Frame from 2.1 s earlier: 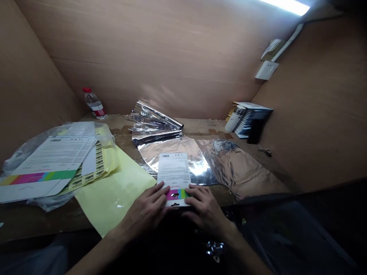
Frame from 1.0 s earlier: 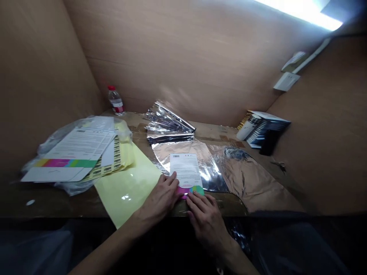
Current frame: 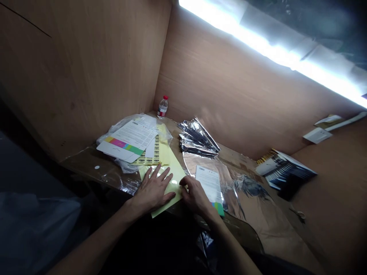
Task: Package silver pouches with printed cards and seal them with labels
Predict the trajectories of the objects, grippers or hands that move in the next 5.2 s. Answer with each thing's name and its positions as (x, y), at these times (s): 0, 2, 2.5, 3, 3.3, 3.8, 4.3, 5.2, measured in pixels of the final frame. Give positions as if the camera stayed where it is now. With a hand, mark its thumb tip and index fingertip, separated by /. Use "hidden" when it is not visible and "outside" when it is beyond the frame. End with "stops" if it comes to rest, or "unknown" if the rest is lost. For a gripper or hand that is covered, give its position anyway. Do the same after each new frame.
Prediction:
printed card sleeve with colorful stripe: (209, 189) (280, 161) (296, 158) stops
silver foil pouch: (232, 180) (232, 180) (232, 180) (259, 207) (265, 214) (312, 256) (332, 272) (310, 253)
right hand: (183, 189)/(179, 188) (309, 176)/(304, 182) (342, 226)/(327, 232) outside outside outside outside outside

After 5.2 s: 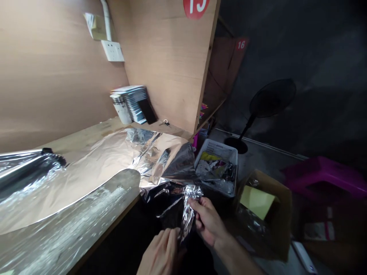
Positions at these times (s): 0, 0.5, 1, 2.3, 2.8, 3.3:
silver foil pouch: (152, 159) (154, 160) (159, 169) (166, 160) (140, 143) (129, 158)
left hand: (179, 247)/(183, 236) (172, 233)/(166, 229) (146, 131)/(142, 131) (154, 158)/(157, 148) unknown

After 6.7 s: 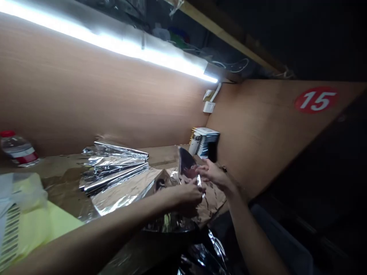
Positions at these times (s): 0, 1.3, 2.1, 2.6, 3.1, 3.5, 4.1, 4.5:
silver foil pouch: (182, 187) (198, 198) (195, 214) (191, 202) (192, 213) (191, 202) (184, 218) (156, 267)
right hand: (197, 168)/(199, 160) (205, 217)/(201, 222) (212, 247)/(204, 228) (206, 210)/(205, 205) unknown

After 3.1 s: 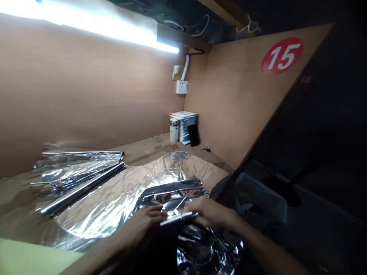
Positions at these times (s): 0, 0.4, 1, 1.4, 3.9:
silver foil pouch: (173, 202) (174, 190) (158, 212) outside outside
left hand: (161, 226)/(169, 217) (167, 186)/(165, 182) (152, 203)/(160, 198) (97, 250)/(101, 245) outside

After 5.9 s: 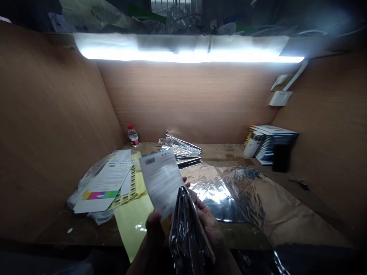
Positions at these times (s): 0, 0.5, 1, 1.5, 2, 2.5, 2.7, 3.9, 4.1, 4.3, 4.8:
silver foil pouch: (188, 233) (187, 235) (182, 214) (196, 211) hidden hidden hidden hidden hidden hidden hidden
printed card sleeve with colorful stripe: (163, 185) (168, 188) (179, 188) (187, 192) (201, 209) (202, 218) (202, 221) (201, 207) stops
left hand: (160, 209)/(179, 185) (163, 201)/(178, 180) (167, 188)/(187, 181) (177, 188)/(198, 179) (197, 194)/(190, 180) (216, 204)/(213, 188) (209, 216)/(213, 204) (195, 223)/(193, 228) (195, 225)/(195, 228) (196, 228)/(197, 223) (197, 227)/(198, 223)
right hand: (193, 208)/(190, 206) (189, 197)/(194, 205) (186, 222)/(175, 207) (179, 262)/(187, 220) (185, 249)/(195, 230) (214, 274)/(213, 240) (221, 251)/(210, 232) (209, 246)/(205, 230) (209, 240)/(204, 227) (211, 238)/(205, 227) (208, 246)/(203, 231)

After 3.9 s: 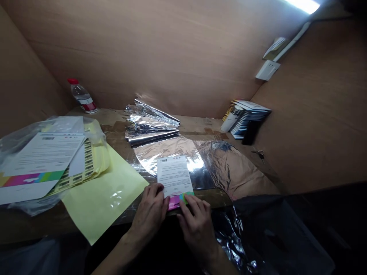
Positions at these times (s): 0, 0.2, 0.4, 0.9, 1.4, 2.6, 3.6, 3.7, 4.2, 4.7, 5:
printed card sleeve with colorful stripe: (175, 180) (174, 181) (175, 181) (175, 180) (176, 182) (175, 184) (177, 186) (187, 174) (254, 104) stops
silver foil pouch: (202, 159) (202, 159) (202, 159) (202, 159) (202, 159) (202, 159) (202, 159) (202, 159) (202, 159) (215, 165) (220, 162)
left hand: (168, 196)/(166, 200) (168, 198)/(167, 201) (169, 200)/(170, 195) (170, 199)/(171, 195) (152, 203)/(162, 196) (117, 200)/(115, 183) (151, 185)/(158, 180) (160, 181)/(162, 170) unknown
right hand: (181, 215)/(178, 202) (181, 209)/(177, 198) (183, 207)/(178, 199) (180, 215)/(176, 203) (174, 197)/(167, 191) (166, 189)/(171, 191) (202, 194)/(203, 185) (219, 169)/(219, 170) (285, 110)/(279, 115) (288, 235)/(272, 235) (283, 241)/(274, 237)

